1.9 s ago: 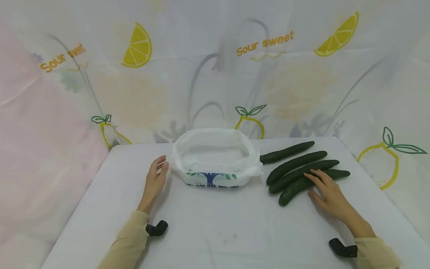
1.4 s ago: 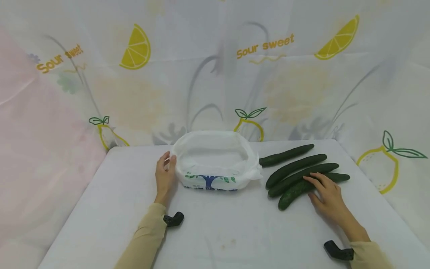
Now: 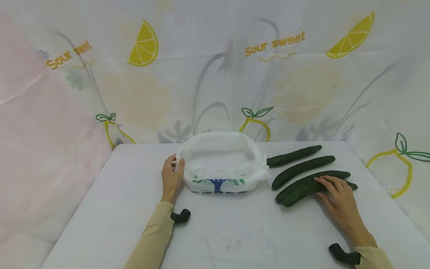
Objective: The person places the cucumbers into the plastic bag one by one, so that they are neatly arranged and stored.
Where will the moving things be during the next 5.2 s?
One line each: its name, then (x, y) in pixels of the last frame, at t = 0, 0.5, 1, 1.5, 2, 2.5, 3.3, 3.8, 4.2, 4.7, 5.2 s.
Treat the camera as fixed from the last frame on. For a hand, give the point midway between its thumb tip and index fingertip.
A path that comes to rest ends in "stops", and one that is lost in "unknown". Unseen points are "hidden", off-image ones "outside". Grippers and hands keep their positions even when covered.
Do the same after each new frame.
dark green cucumber: (317, 185) (314, 182) (321, 180) (339, 170) (345, 162) (344, 159) (336, 150) (309, 151) (284, 148) (255, 148) (237, 152)
right hand: (314, 186) (318, 185) (324, 181) (336, 168) (337, 160) (333, 155) (319, 148) (291, 150) (270, 151) (250, 151) (234, 153)

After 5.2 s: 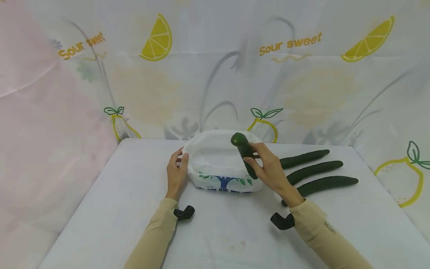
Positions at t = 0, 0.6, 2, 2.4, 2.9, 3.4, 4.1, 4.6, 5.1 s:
dark green cucumber: (246, 152) (233, 150) (228, 161) (229, 163) (230, 166) (231, 168) (231, 171) stops
right hand: (243, 153) (231, 153) (224, 162) (224, 165) (224, 167) (222, 170) (222, 172) (223, 171) (231, 169)

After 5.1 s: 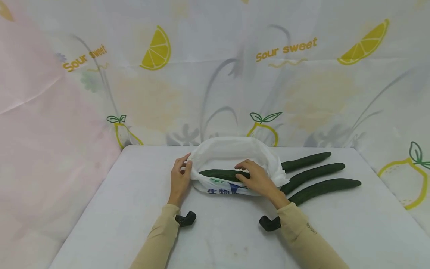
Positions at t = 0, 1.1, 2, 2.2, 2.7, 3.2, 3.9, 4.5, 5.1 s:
right hand: (232, 173) (269, 176) (305, 171) (311, 173) (327, 175) (336, 177) (338, 183) (337, 187) (340, 192)

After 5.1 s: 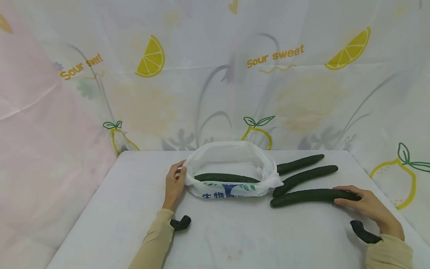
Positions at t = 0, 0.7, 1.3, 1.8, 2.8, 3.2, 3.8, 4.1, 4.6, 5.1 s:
dark green cucumber: (315, 195) (323, 182) (314, 167) (304, 161) (283, 158) (273, 159) (261, 162) (252, 163) (248, 164) (244, 164)
right hand: (333, 194) (344, 183) (336, 173) (326, 167) (303, 163) (292, 162) (280, 164) (272, 164) (267, 165) (262, 165)

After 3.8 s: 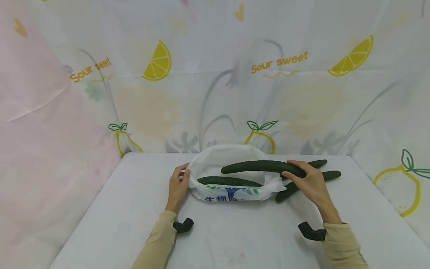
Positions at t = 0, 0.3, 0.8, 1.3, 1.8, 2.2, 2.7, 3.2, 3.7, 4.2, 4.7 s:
dark green cucumber: (264, 165) (256, 166) (251, 167) (248, 167) (245, 167) (242, 167) (238, 167) (234, 168) (234, 169) stops
right hand: (283, 168) (275, 168) (270, 169) (265, 168) (263, 168) (259, 168) (256, 168) (251, 168) (252, 170) (252, 172) (255, 172)

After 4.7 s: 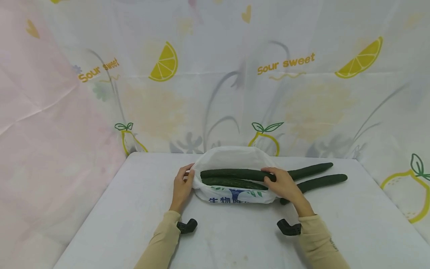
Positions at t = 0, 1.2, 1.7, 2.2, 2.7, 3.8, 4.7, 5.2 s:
right hand: (260, 174) (262, 177) (262, 178) (261, 180) (260, 183) (268, 180) (297, 172) (316, 173)

